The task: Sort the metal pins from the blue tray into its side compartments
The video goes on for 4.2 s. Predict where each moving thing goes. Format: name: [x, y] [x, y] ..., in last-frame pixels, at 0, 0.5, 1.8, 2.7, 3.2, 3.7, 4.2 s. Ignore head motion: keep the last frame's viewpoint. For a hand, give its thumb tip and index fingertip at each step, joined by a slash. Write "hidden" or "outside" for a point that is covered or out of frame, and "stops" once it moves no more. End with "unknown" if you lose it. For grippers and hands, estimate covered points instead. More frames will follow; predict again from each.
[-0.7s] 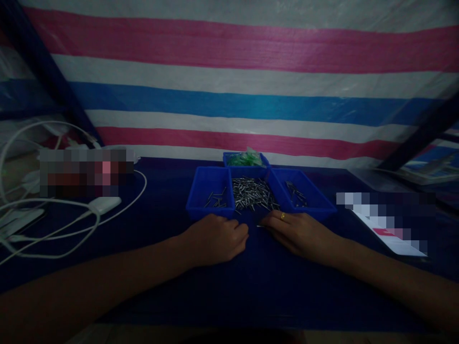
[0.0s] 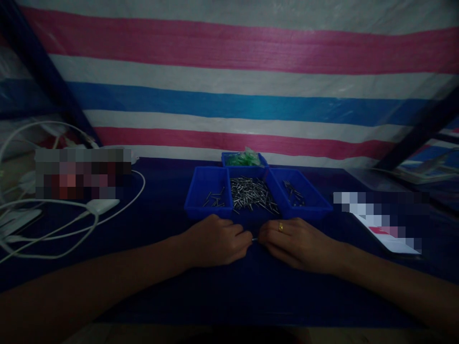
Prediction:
left hand: [247, 245]/[239, 244] [247, 244]/[237, 244] [246, 243]/[237, 243] [249, 245]/[240, 243] [249, 244]/[248, 239] [254, 252]/[253, 249] [253, 245]/[245, 243]

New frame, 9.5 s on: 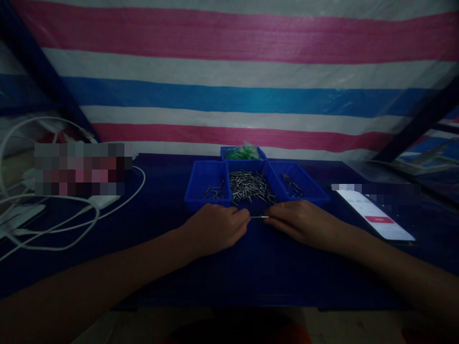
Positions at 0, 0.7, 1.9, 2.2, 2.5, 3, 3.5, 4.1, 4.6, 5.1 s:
small metal pin: hidden hidden hidden hidden hidden [253, 215] [252, 221] [258, 224] [261, 233] [258, 232]
left hand: [246, 222]/[240, 224] [244, 219]/[239, 221] [243, 223]/[236, 224] [243, 223]/[237, 223] [243, 223]/[236, 224] [244, 225]/[240, 220] [243, 226]/[239, 226] [251, 226]/[245, 227] [258, 238]/[258, 232] [253, 236]/[244, 234]
right hand: [268, 223]/[271, 227] [270, 229]/[264, 226] [278, 207]/[273, 197] [269, 226]/[259, 210] [271, 220]/[260, 207] [268, 233]/[258, 225] [269, 231]/[258, 225] [270, 228]/[271, 231] [271, 233]/[273, 238] [268, 241]/[265, 237]

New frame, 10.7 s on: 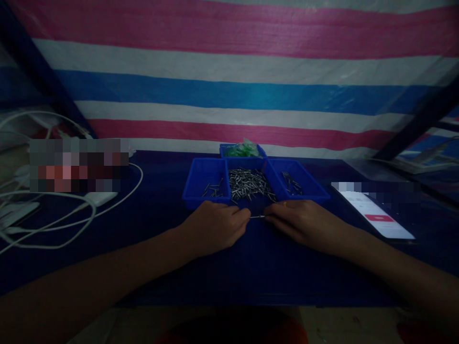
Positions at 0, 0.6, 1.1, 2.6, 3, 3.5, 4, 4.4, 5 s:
small metal pin: [257, 217] [258, 216] [259, 216] [263, 226] [264, 218] [262, 223] [260, 215] [267, 200] hidden
left hand: [245, 222]/[240, 223] [246, 221]/[240, 223] [247, 220]/[239, 223] [248, 234]/[242, 234] [247, 227]/[242, 228] [252, 226]/[250, 222] [248, 218]/[238, 222] [247, 220]/[235, 225] [245, 224]/[234, 228]
right hand: [271, 221]/[266, 220] [270, 220]/[266, 221] [270, 221]/[271, 224] [275, 231]/[264, 225] [275, 222]/[267, 218] [270, 228]/[269, 229] [272, 220]/[265, 217] [283, 206]/[275, 203] [291, 185]/[288, 181]

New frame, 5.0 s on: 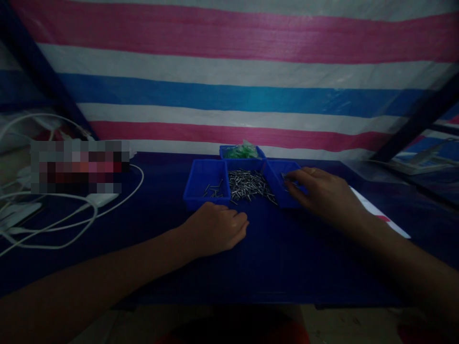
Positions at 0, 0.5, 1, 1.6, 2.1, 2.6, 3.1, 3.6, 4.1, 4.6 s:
left hand: [245, 224]/[234, 228] [246, 224]/[235, 227] [246, 224]/[235, 228] [246, 224]/[235, 227] [245, 224]/[236, 227] [246, 224]/[236, 227] [246, 226]/[240, 227] [250, 233]/[240, 230] [248, 232]/[242, 232] [246, 230]/[240, 230]
right hand: [289, 186]/[287, 182] [271, 224]/[259, 209] [270, 226]/[258, 207] [268, 224]/[258, 203] [268, 223]/[261, 203] [270, 223]/[263, 206] [274, 227]/[253, 223] [272, 230]/[255, 230] [267, 230]/[255, 229] [283, 199]/[277, 183]

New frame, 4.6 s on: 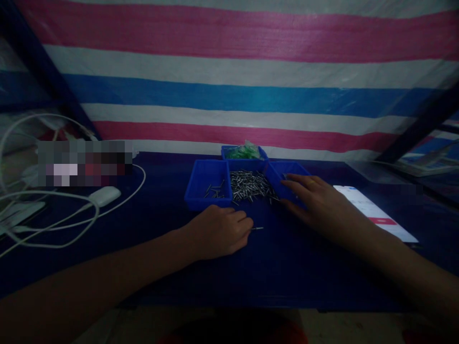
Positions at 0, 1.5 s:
right hand: [286, 200]/[279, 184] [271, 230]/[269, 232]

